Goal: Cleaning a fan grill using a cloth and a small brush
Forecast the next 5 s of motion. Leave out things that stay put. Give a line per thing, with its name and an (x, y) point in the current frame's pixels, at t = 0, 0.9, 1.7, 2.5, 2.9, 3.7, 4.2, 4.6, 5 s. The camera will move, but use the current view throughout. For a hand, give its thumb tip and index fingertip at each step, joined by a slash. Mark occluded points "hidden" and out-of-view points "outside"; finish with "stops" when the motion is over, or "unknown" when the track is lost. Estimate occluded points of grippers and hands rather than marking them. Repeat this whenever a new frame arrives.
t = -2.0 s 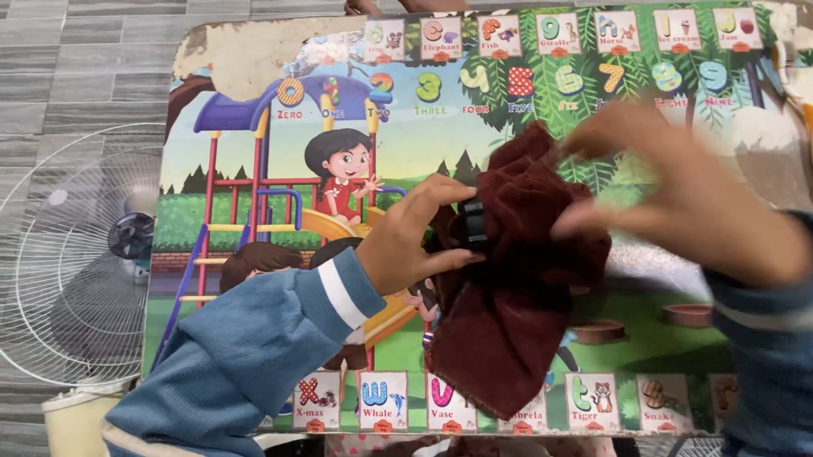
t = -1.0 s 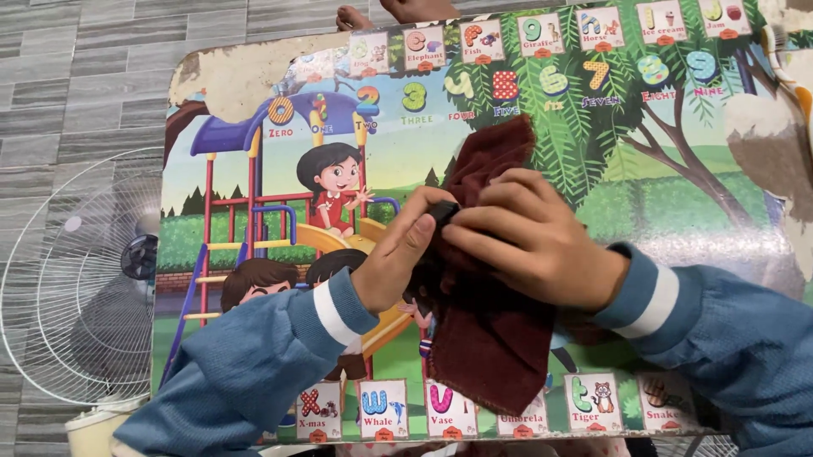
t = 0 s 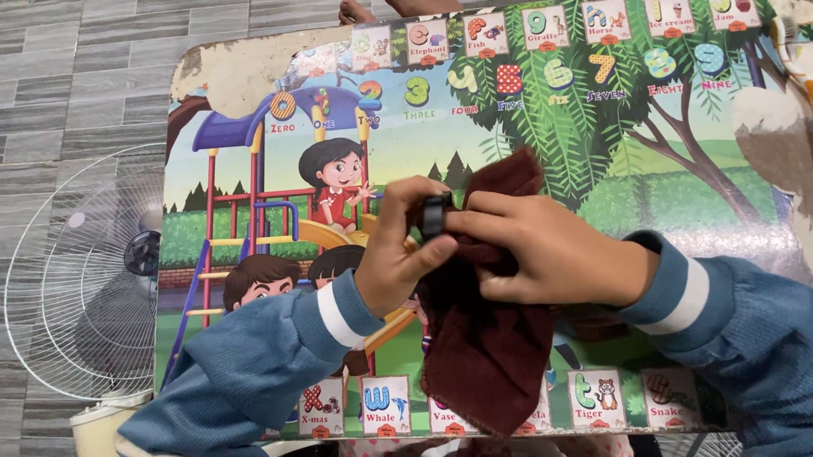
black plastic ring nut: (433, 216) (443, 238) (447, 206) (488, 250) (487, 230) (468, 262) (478, 234) (452, 242) (473, 235)
maroon cloth: (489, 298) (510, 242) (510, 268) (543, 312) (550, 316) (546, 229) (537, 267) (549, 317) (545, 317)
left hand: (452, 244)/(440, 191) (446, 206)/(463, 215) (465, 249)/(442, 180) (496, 256)/(495, 272) (489, 251)/(490, 249) (463, 228)/(490, 259) (473, 253)/(480, 251) (467, 262)/(489, 280) (477, 272)/(476, 237)
right hand: (488, 282)/(444, 223) (487, 227)/(449, 224) (492, 236)/(460, 203) (569, 268)/(482, 250) (546, 260)/(491, 248) (514, 249)/(490, 238) (542, 267)/(496, 247) (562, 260)/(477, 248) (506, 246)/(475, 233)

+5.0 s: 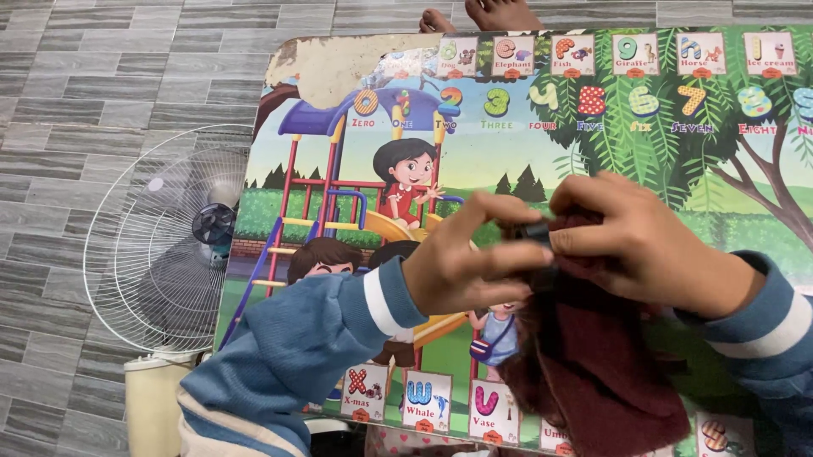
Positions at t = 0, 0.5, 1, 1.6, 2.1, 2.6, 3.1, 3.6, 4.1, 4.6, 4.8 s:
black plastic ring nut: (535, 244) (509, 208) (493, 193) (466, 201) (508, 230) (505, 232) (505, 238) (494, 262) (500, 238) (477, 212) (502, 228)
maroon cloth: (597, 336) (588, 313) (577, 281) (578, 278) (580, 309) (569, 332) (576, 339) (573, 339) (572, 352) (577, 346) (579, 359)
left hand: (532, 282)/(541, 246) (510, 217)/(516, 168) (484, 194)/(519, 206) (442, 169)/(476, 159) (486, 211)/(529, 221) (481, 217)/(526, 228) (474, 229)/(525, 232) (476, 231)/(526, 224) (458, 225)/(519, 231) (420, 178)/(484, 177) (450, 198)/(508, 200)
right hand: (562, 260)/(534, 243) (615, 273)/(543, 224) (552, 229)/(517, 186) (524, 240)/(508, 203) (536, 250)/(521, 227) (524, 281)/(502, 258) (508, 266)/(504, 264) (526, 264)/(508, 239) (507, 263)/(499, 251) (506, 267)/(497, 254) (504, 275)/(495, 266)

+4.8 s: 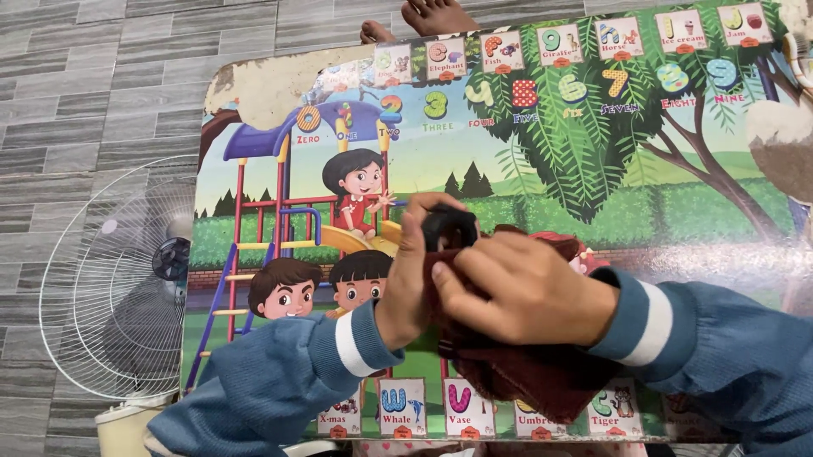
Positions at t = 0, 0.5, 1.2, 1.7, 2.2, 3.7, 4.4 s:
black plastic ring nut: (448, 232) (437, 247) (450, 238) (437, 249) (420, 241) (137, 324) hidden
maroon cloth: (523, 349) (523, 317) (529, 335) (518, 325) (514, 342) (510, 264) (544, 275)
left hand: (395, 210)/(453, 205) (394, 223)/(469, 215) (397, 202)/(448, 207) (416, 234)/(470, 224) (393, 216)/(455, 219) (137, 329)/(135, 333) (171, 298)/(168, 276)
right hand: (447, 278)/(440, 270) (475, 219)/(465, 202) (453, 283)/(447, 288) (476, 245)/(474, 225) (465, 258)/(462, 252) (558, 210)/(530, 163) outside

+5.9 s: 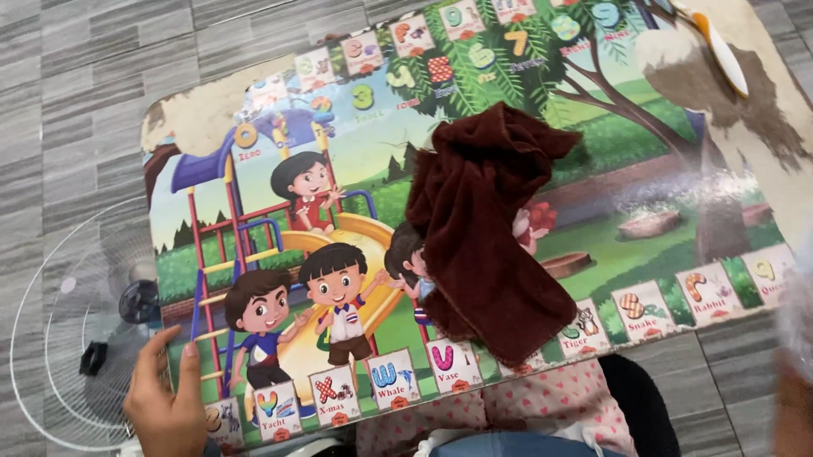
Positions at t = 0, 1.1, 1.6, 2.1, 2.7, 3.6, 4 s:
blue-rimmed fan grill: hidden (386, 172) (385, 187) (398, 204) (395, 202) (405, 198) (394, 201)
light green cloth: hidden hidden hidden (574, 133) (579, 141) (596, 138) hidden
left hand: (192, 352)/(176, 333) (236, 349)/(167, 264) (235, 354)/(162, 275) (202, 302)/(196, 274) (181, 121)/(193, 138) (185, 115)/(231, 159) (181, 118)/(224, 159)

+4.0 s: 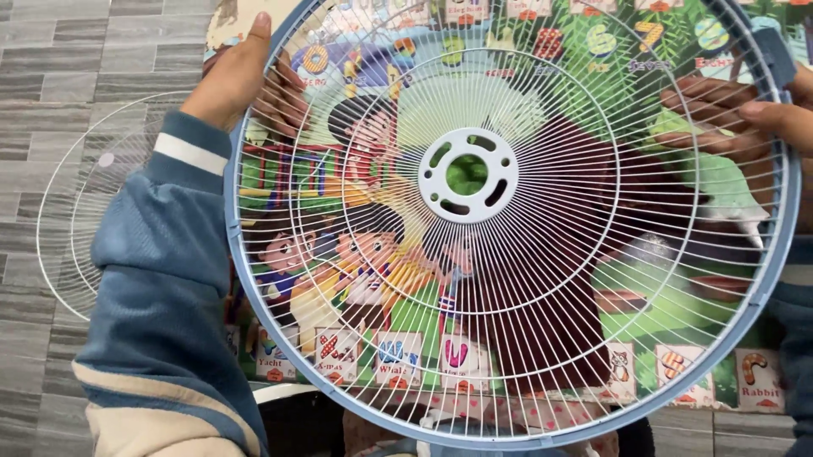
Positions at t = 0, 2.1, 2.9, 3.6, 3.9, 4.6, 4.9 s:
blue-rimmed fan grill: (467, 175) (468, 175) (471, 171) (467, 171) (461, 187) (476, 188) (479, 190)
left hand: (258, 16)/(291, 76) (208, 122)/(250, 163) (214, 127)/(249, 160) (221, 121)/(274, 151) (223, 85)/(275, 117) (274, 108)/(284, 120) (279, 106)/(292, 120)

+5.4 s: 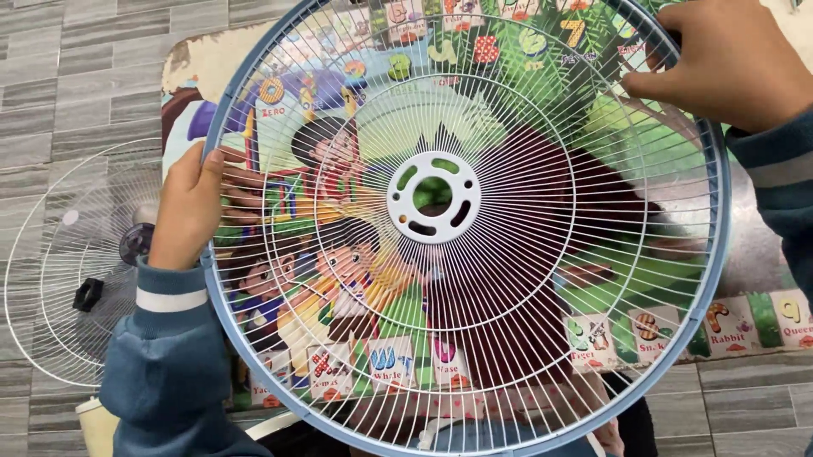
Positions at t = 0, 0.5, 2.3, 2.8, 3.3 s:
blue-rimmed fan grill: (432, 197) (436, 203) (437, 237) (435, 240) (429, 229)
left hand: (217, 153)/(234, 158) (228, 177)/(204, 122) (482, 310)/(545, 210) (478, 310)/(542, 214) (474, 293)/(536, 196)
right hand: (635, 78)/(673, 67) (667, 90)/(689, 75) unknown

